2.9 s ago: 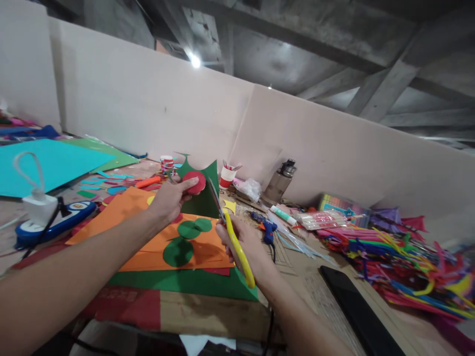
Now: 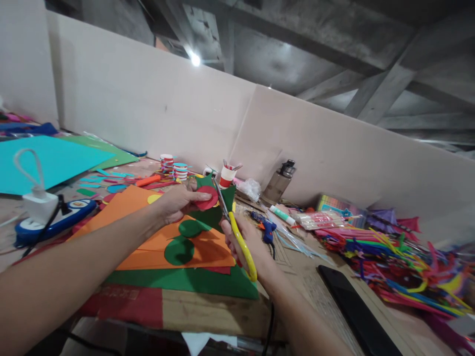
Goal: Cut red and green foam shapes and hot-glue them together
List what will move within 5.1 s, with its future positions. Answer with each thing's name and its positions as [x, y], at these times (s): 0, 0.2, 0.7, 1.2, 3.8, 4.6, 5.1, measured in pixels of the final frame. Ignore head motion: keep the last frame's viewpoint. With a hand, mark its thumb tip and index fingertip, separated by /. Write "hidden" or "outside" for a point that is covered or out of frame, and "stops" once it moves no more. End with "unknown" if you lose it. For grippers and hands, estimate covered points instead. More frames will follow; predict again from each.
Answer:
yellow-handled scissors: [234, 225] [234, 226] [233, 227] [233, 228] [237, 258] [237, 258] [231, 236]
red foam circle: [207, 198] [205, 197] [204, 198] [200, 198] [218, 214] [207, 190] [183, 169]
green foam sheet with cutouts: [214, 205] [213, 206] [212, 207] [209, 209] [214, 230] [213, 206] [189, 174]
right hand: [218, 224]/[224, 231] [218, 224]/[224, 232] [219, 225]/[224, 232] [216, 230]/[224, 235] [230, 218]/[232, 209] [243, 208]/[236, 214] [237, 244]/[235, 224]

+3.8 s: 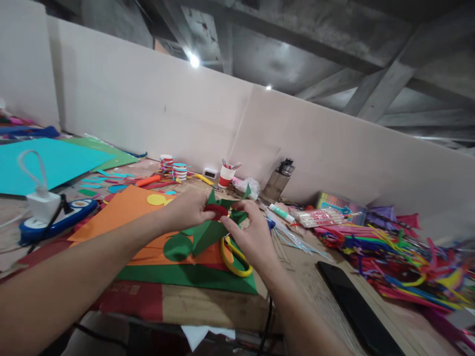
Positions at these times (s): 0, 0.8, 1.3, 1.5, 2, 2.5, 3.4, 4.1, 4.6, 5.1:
yellow-handled scissors: [235, 256] [235, 256] [229, 232] [245, 215] [232, 226] [234, 221] [233, 222] [234, 221] [234, 223] [235, 225]
red foam circle: [216, 212] [205, 188] [182, 168] [188, 175] [196, 180] [208, 193] [208, 194] stops
green foam sheet with cutouts: [212, 226] [211, 203] [188, 173] [192, 187] [204, 191] [215, 208] [214, 209] [214, 210] stops
right hand: [227, 215]/[230, 206] [240, 205]/[234, 212] [236, 241]/[233, 222] [239, 225]/[238, 201] [218, 226]/[219, 225] [221, 221]/[226, 229] [221, 219]/[223, 226] [220, 222]/[224, 228] [221, 220]/[225, 229] [217, 226]/[229, 231]

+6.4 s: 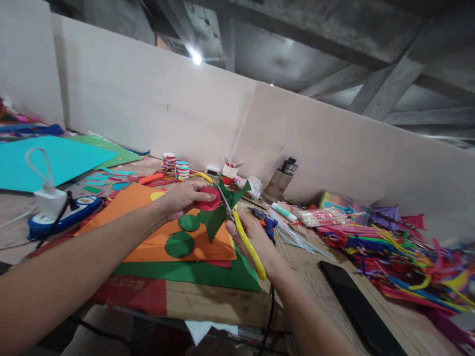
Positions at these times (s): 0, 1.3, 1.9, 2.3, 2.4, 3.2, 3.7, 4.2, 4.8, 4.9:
yellow-handled scissors: [238, 224] [228, 232] [227, 230] [228, 232] [227, 233] [230, 242] [229, 244] [221, 250] [217, 244] [217, 244]
red foam circle: [209, 199] [195, 203] [188, 209] [187, 210] [187, 211] [198, 191] [192, 192] [176, 205] stops
left hand: [218, 199]/[217, 197] [206, 206]/[205, 204] [199, 211]/[196, 209] [199, 215]/[194, 212] [198, 215]/[195, 214] [206, 189]/[204, 187] [200, 191]/[197, 190] [183, 204]/[180, 203] stops
right hand: [224, 223]/[233, 231] [218, 234]/[228, 238] [220, 240]/[228, 240] [221, 242]/[231, 243] [221, 242]/[230, 244] [216, 235]/[228, 237] [223, 241]/[231, 234] [235, 247]/[229, 242] [239, 224]/[227, 215] [239, 223]/[227, 216]

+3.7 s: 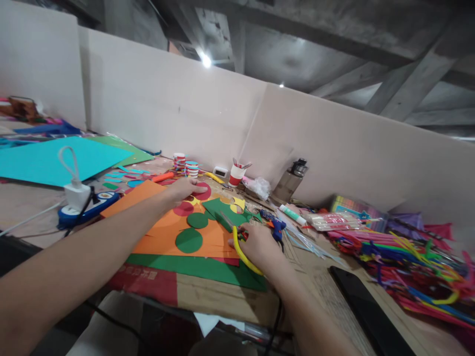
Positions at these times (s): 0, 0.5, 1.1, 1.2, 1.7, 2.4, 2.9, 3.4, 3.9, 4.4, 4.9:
red foam circle: [202, 191] [186, 203] [181, 203] stops
green foam sheet with cutouts: [223, 214] [223, 214] [223, 214] [223, 213] [228, 208] [213, 168] [212, 165] [183, 156] [184, 153] [205, 162] [235, 175]
green foam circle: [197, 221] [197, 221] [197, 221] [197, 221] [197, 221] [197, 221] [197, 221] [197, 221] [193, 220] [243, 190] [232, 192]
left hand: [209, 190]/[206, 189] [192, 203]/[190, 202] [193, 206]/[187, 204] [195, 205]/[188, 202] [211, 199]/[206, 202] [214, 183]/[213, 181] [206, 171]/[213, 170] [190, 164]/[192, 167] [191, 167]/[186, 166] [198, 169]/[204, 168] [222, 186]/[227, 186]
right hand: [230, 240]/[238, 234] [242, 246]/[237, 241] [246, 224]/[235, 215] [247, 224]/[234, 216] [245, 225]/[240, 214] [228, 192]/[229, 188] [225, 193]/[227, 192] unknown

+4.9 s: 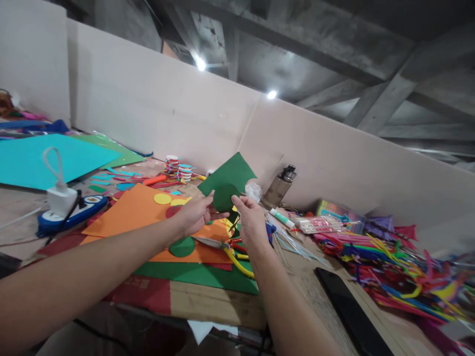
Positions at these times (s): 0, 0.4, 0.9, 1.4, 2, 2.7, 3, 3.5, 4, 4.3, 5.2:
green foam sheet with cutouts: [229, 180] [233, 184] [232, 186] [235, 188] [234, 188] [233, 186] [234, 186] [234, 186] [234, 187] [234, 186] [216, 174]
green foam circle: [226, 197] [223, 200] [224, 202] [223, 203] [221, 204] [222, 203] [223, 203] [222, 203] [222, 203] [221, 203] [207, 187]
left hand: [216, 191]/[222, 191] [214, 189]/[231, 193] [214, 190]/[224, 191] [215, 191]/[225, 193] [223, 199]/[224, 202] [223, 197]/[222, 204] [223, 197]/[221, 203] [225, 201]/[223, 202] [224, 201]/[222, 202] [225, 199]/[221, 197] [208, 183]/[206, 175]
right hand: [234, 196]/[235, 201] [229, 199]/[233, 204] [232, 199]/[233, 203] [232, 199]/[231, 204] [232, 198]/[234, 205] [229, 201]/[236, 212] [229, 201]/[235, 211] [228, 202]/[233, 211] [228, 199]/[231, 212] [226, 199]/[228, 211] [258, 259]/[236, 234]

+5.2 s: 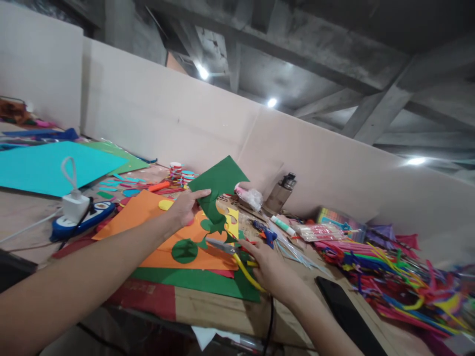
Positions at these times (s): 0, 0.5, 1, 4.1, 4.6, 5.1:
yellow-handled scissors: [237, 255] [265, 230] [233, 226] hidden hidden [237, 231]
green foam sheet with cutouts: [219, 182] [211, 174] [217, 178] [227, 191] [228, 195] [227, 197]
green foam circle: [210, 195] [203, 186] [211, 193] [218, 204] stops
left hand: [211, 191]/[209, 183] [205, 182]/[204, 174] [214, 190]/[213, 182] [222, 199]/[221, 191] stops
right hand: [259, 266]/[237, 241] [253, 237]/[253, 219] [221, 222]/[222, 230] unknown

